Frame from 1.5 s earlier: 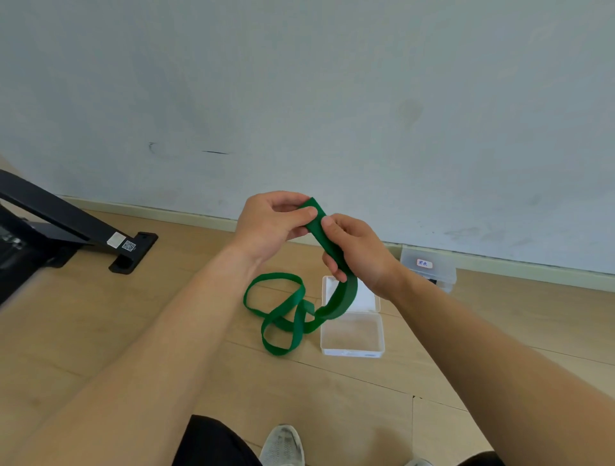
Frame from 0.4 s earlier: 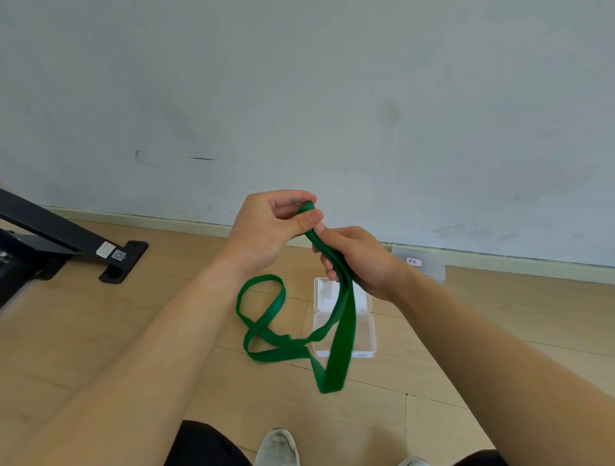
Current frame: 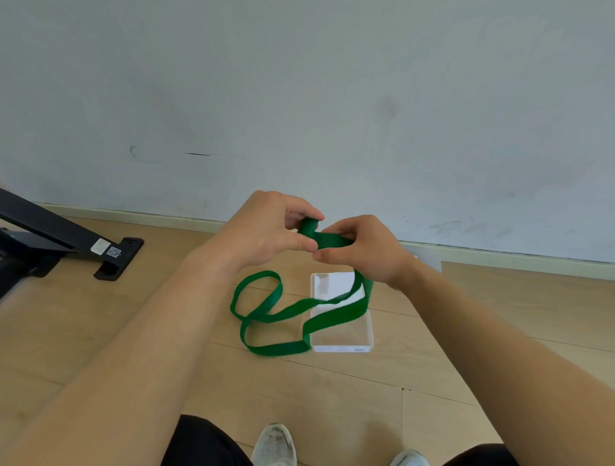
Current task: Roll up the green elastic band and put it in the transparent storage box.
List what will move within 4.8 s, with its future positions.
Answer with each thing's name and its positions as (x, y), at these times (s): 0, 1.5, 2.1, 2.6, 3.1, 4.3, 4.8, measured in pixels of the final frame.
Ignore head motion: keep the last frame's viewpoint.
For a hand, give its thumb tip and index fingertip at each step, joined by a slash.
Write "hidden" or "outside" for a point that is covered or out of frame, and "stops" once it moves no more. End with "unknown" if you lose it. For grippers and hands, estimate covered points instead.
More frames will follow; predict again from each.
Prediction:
green elastic band: (325, 239) (302, 247) (299, 248) (297, 234) (295, 242) (303, 245) (320, 224)
left hand: (315, 249)/(322, 216) (299, 245)/(295, 218) (302, 268)/(311, 230) (304, 251)/(302, 220) (295, 257)/(307, 226) (303, 262)/(308, 228) (322, 224)/(319, 204)
right hand: (315, 254)/(318, 250) (296, 224)/(322, 268) (298, 237)/(310, 270) (305, 219)/(301, 278) (288, 232)/(315, 274) (295, 223)/(298, 261) (333, 197)/(298, 224)

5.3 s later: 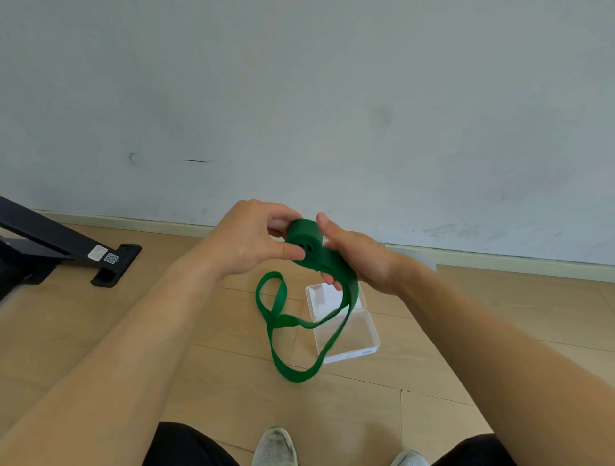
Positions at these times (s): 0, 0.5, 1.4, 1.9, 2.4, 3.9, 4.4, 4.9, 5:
green elastic band: (307, 240) (322, 211) (318, 236) (320, 224) (319, 240) (315, 212) (316, 247) (313, 220) (304, 229)
left hand: (305, 256)/(308, 226) (324, 228)/(320, 212) (313, 253)/(317, 217) (320, 235)/(318, 219) (314, 250)/(317, 220) (317, 228)/(312, 209) (309, 261)/(312, 230) (313, 248)/(311, 220) (302, 257)/(303, 226)
right hand: (314, 213)/(324, 276) (334, 188)/(299, 233) (323, 211)/(309, 258) (336, 200)/(305, 260) (325, 220)/(340, 273) (335, 199)/(307, 256) (322, 215)/(311, 270) (343, 206)/(320, 290) (334, 215)/(330, 293)

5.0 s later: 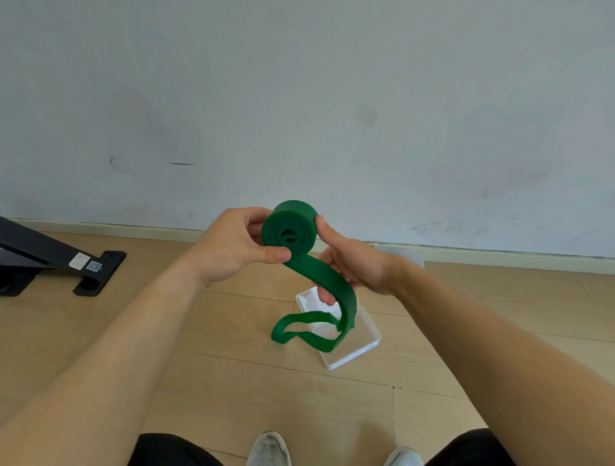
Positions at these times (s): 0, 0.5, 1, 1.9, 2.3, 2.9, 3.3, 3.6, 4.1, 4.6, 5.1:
green elastic band: (289, 231) (313, 241) (309, 221) (318, 216) (306, 251) (315, 216) (306, 257) (321, 222) (316, 229) (328, 225) (329, 219)
left hand: (289, 258)/(289, 227) (308, 263)/(307, 225) (306, 242)/(301, 216) (314, 238)/(309, 216) (296, 269)/(303, 237) (313, 248)/(304, 216) (294, 280)/(300, 249) (317, 252)/(309, 226) (307, 263)/(303, 229) (316, 252)/(308, 217) (314, 247)/(311, 219)
right hand: (319, 215)/(318, 294) (322, 214)/(296, 257) (332, 201)/(296, 270) (346, 192)/(293, 247) (319, 214)/(301, 275) (341, 189)/(290, 247) (313, 221)/(301, 281) (339, 191)/(293, 242) (340, 200)/(303, 271) (349, 201)/(318, 262) (358, 197)/(311, 257)

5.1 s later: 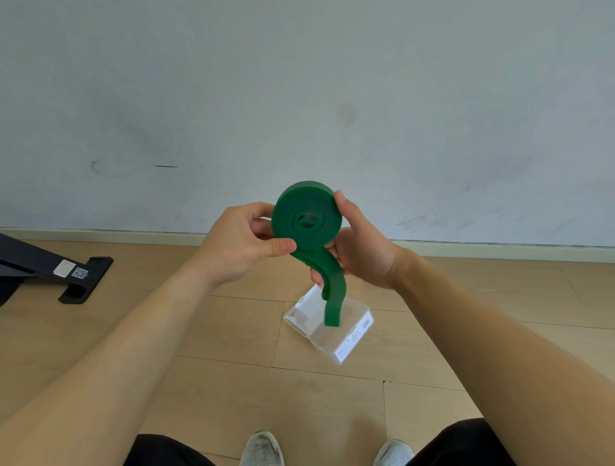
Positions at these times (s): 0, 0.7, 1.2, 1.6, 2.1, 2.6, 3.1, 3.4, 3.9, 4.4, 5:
green elastic band: (307, 217) (297, 216) (310, 230) (314, 220) (296, 236) (308, 217) (299, 252) (306, 214) (299, 219) (302, 217) (299, 236)
left hand: (292, 245)/(290, 217) (292, 254)/(290, 227) (299, 256)/(292, 225) (309, 246)/(300, 222) (289, 264)/(284, 227) (305, 246)/(295, 224) (287, 275)/(288, 243) (305, 250)/(295, 222) (293, 256)/(290, 226) (299, 248)/(291, 224) (287, 264)/(282, 229)
right hand: (333, 194)/(291, 255) (330, 204)/(301, 274) (331, 196)/(288, 244) (338, 193)/(283, 237) (321, 208)/(293, 269) (337, 192)/(278, 234) (316, 219)/(296, 273) (335, 194)/(288, 243) (332, 200)/(296, 270) (329, 197)/(292, 247) (321, 210)/(308, 274)

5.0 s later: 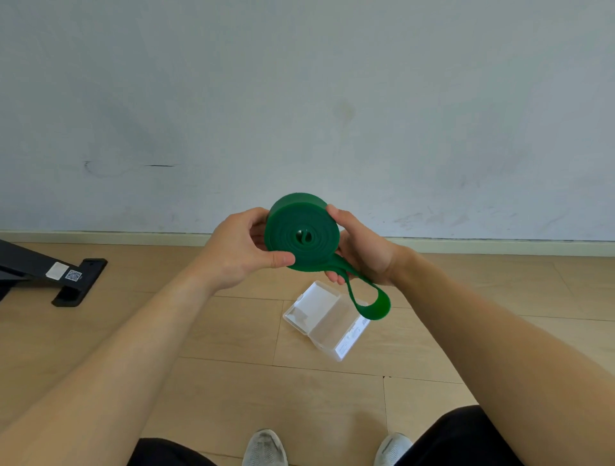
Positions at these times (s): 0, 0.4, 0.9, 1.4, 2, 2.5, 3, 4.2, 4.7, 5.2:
green elastic band: (302, 233) (299, 201) (307, 226) (310, 203) (319, 238) (320, 213) (316, 210) (315, 242) (328, 274) (329, 299)
left hand: (291, 261)/(285, 226) (299, 238)/(293, 218) (297, 255)/(288, 223) (305, 237)/(297, 215) (303, 265)/(299, 231) (313, 243)/(304, 221) (308, 239)/(300, 219) (304, 267)/(299, 236) (306, 284)/(303, 267) (306, 303)/(314, 282)
right hand: (324, 207)/(311, 270) (334, 186)/(289, 246) (335, 201)/(317, 263) (342, 189)/(300, 250) (339, 206)/(320, 260) (349, 191)/(306, 238) (352, 191)/(317, 229) (350, 253)/(329, 254) (321, 279)/(317, 278) (328, 305)/(323, 297)

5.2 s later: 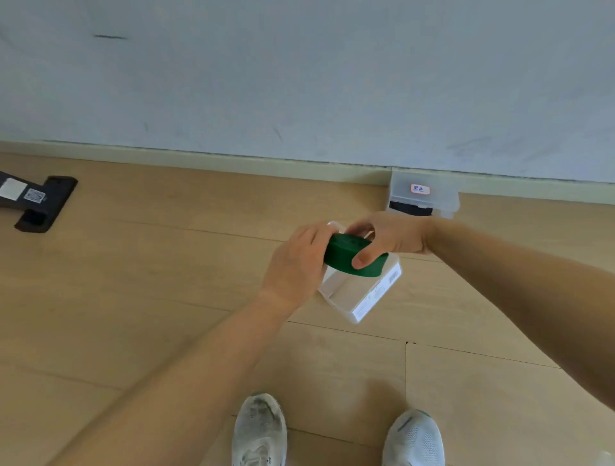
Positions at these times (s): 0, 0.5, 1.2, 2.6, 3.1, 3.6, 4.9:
green elastic band: (355, 256) (357, 269) (366, 287) hidden hidden hidden hidden
transparent storage box with white-backed lid: (354, 279) (341, 268) (367, 264) (376, 286) (346, 244) (338, 221) (344, 188)
left hand: (321, 258)/(334, 230) (327, 279)/(325, 282) (334, 278)/(340, 274) (372, 323)/(371, 283) (317, 264)/(337, 236) (325, 249)/(333, 223) (397, 209)/(397, 177)
right hand: (355, 267)/(345, 251) (354, 293)/(361, 246) (360, 310)/(378, 268) (399, 319)/(397, 275) (374, 270)/(360, 236) (357, 248)/(349, 221) (439, 225)/(446, 208)

